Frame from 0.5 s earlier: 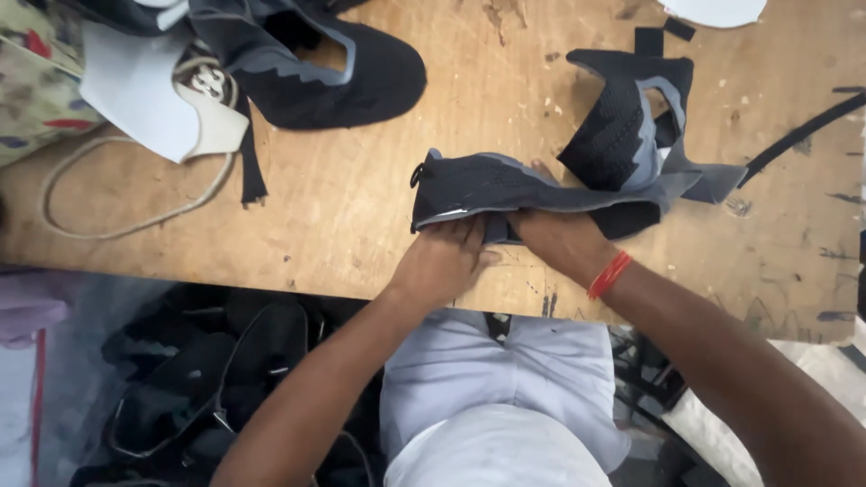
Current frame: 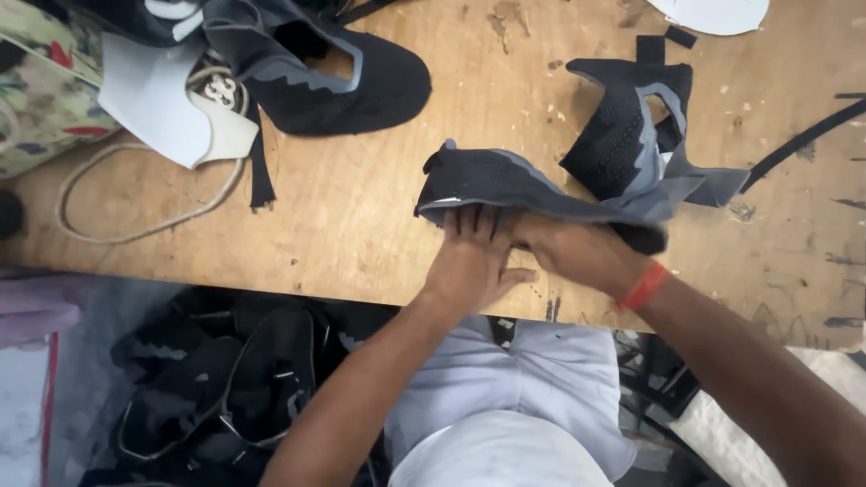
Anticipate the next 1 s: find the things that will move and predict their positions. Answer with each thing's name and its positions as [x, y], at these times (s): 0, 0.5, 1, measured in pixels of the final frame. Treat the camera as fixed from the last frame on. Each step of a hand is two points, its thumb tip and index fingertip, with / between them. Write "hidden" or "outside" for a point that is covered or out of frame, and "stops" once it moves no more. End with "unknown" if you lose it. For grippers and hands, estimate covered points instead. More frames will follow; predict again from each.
black and grey shoe upper: [521, 192] [526, 200] [383, 380]
left hand: [532, 278]/[508, 208] [525, 314]/[499, 267] [387, 367]/[409, 319]
right hand: [528, 239]/[514, 233] [486, 234]/[457, 216] [549, 290]/[540, 273]

